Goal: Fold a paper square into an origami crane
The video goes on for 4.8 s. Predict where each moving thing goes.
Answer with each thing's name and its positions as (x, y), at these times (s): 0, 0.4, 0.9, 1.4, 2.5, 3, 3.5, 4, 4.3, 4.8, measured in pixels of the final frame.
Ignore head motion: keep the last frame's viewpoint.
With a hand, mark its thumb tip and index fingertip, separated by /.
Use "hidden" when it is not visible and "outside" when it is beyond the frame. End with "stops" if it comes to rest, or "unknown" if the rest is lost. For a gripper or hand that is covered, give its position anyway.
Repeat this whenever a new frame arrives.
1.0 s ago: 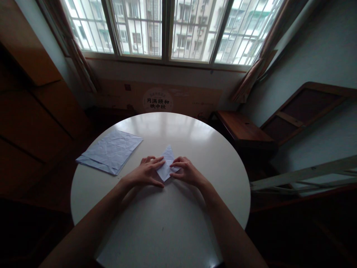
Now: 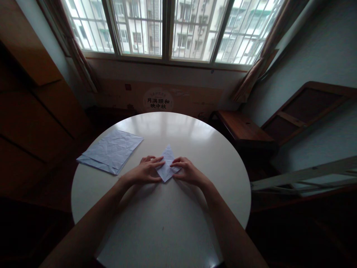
left hand: (161, 180)/(166, 163) (159, 169)/(165, 160) (159, 167)/(167, 163) (160, 167)/(169, 161) (164, 169)/(168, 156) (163, 171)/(165, 172) (156, 160)/(158, 162) (163, 167)/(160, 166) (162, 167)/(162, 163) (164, 172)/(167, 172)
right hand: (173, 176)/(170, 168) (171, 179)/(169, 168) (173, 169)/(169, 164) (174, 164)/(172, 159) (178, 163)/(177, 154) (183, 162)/(188, 145) (173, 167)/(172, 167) (171, 169)/(172, 168) (173, 167)/(175, 166) (176, 165)/(178, 164)

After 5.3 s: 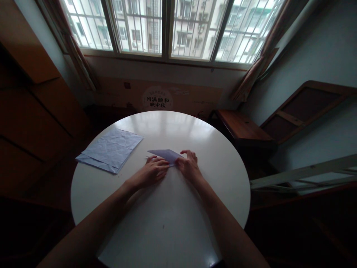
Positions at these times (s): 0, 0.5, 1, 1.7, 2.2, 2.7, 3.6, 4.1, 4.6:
folded pale blue origami paper: (168, 157) (168, 157) (168, 157) (159, 152) (170, 160) (170, 165) (170, 165) stops
left hand: (166, 173)/(172, 170) (166, 176)/(173, 169) (165, 173)/(172, 169) (158, 166)/(164, 159) (163, 174)/(172, 175) (161, 170)/(166, 178) (170, 178)/(171, 177) (169, 182)/(172, 181) (167, 183)/(173, 180)
right hand: (179, 163)/(175, 163) (187, 163)/(179, 165) (191, 161)/(184, 163) (185, 159)/(177, 156) (182, 159)/(176, 154) (177, 164)/(176, 163) (174, 166)/(169, 162) (174, 162)/(171, 155) (171, 161)/(174, 150)

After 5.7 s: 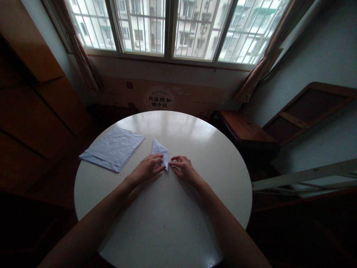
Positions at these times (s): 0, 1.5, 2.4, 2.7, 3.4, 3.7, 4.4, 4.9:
folded pale blue origami paper: (161, 154) (174, 170) (183, 167) (183, 167) (183, 166) (184, 166) (184, 166) (188, 167)
left hand: (165, 168)/(166, 164) (166, 177)/(172, 169) (165, 171)/(166, 170) (165, 170)/(166, 170) (165, 170)/(165, 169) (166, 168)/(165, 169) (158, 161)/(161, 161) (163, 167)/(167, 165)
right hand: (172, 168)/(167, 165) (168, 173)/(172, 170) (169, 170)/(171, 169) (169, 170)/(171, 170) (170, 170)/(172, 169) (169, 170)/(172, 169) (170, 169)/(172, 169) (174, 168)/(176, 168)

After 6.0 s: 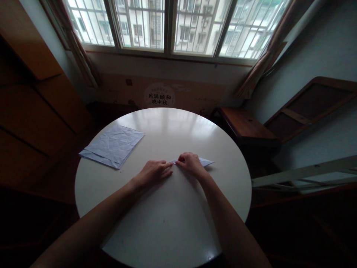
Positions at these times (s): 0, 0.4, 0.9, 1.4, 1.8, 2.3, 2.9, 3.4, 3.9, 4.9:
folded pale blue origami paper: (190, 162) (190, 162) (189, 163) (189, 163) (189, 162) (189, 163) (180, 156) (178, 151) stops
left hand: (171, 172)/(174, 165) (169, 168)/(169, 168) (173, 173)/(178, 166) (173, 173)/(178, 167) (173, 173)/(179, 167) (171, 175)/(180, 166) (167, 167)/(172, 163) (164, 165)/(168, 161) stops
right hand: (176, 162)/(178, 163) (177, 162)/(178, 163) (177, 161)/(181, 162) (179, 162)/(182, 162) (179, 161)/(182, 162) (179, 161)/(183, 163) (181, 157)/(182, 155) (170, 163)/(165, 158) (169, 163)/(167, 159) (181, 160)/(181, 161)

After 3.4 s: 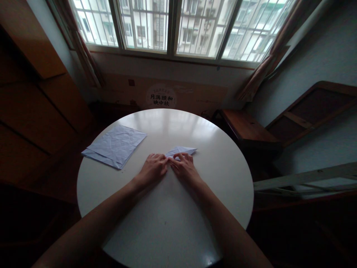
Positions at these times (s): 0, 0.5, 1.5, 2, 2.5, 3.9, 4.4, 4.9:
folded pale blue origami paper: (180, 153) (179, 152) (179, 152) (179, 152) (179, 152) (178, 153) (176, 155) (173, 159)
right hand: (171, 165)/(167, 159) (171, 165)/(168, 161) (183, 161)/(182, 163) (172, 168)/(170, 160) (172, 169)/(170, 160) (173, 169)/(170, 161) (180, 163)/(179, 159) (177, 163)/(177, 157)

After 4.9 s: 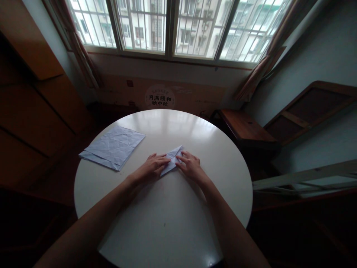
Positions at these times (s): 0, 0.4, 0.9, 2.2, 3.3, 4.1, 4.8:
left hand: (165, 166)/(172, 162) (165, 172)/(173, 165) (170, 175)/(174, 171) (171, 177)/(174, 162) (168, 178)/(172, 171) (167, 176)/(171, 171) (165, 167)/(170, 165)

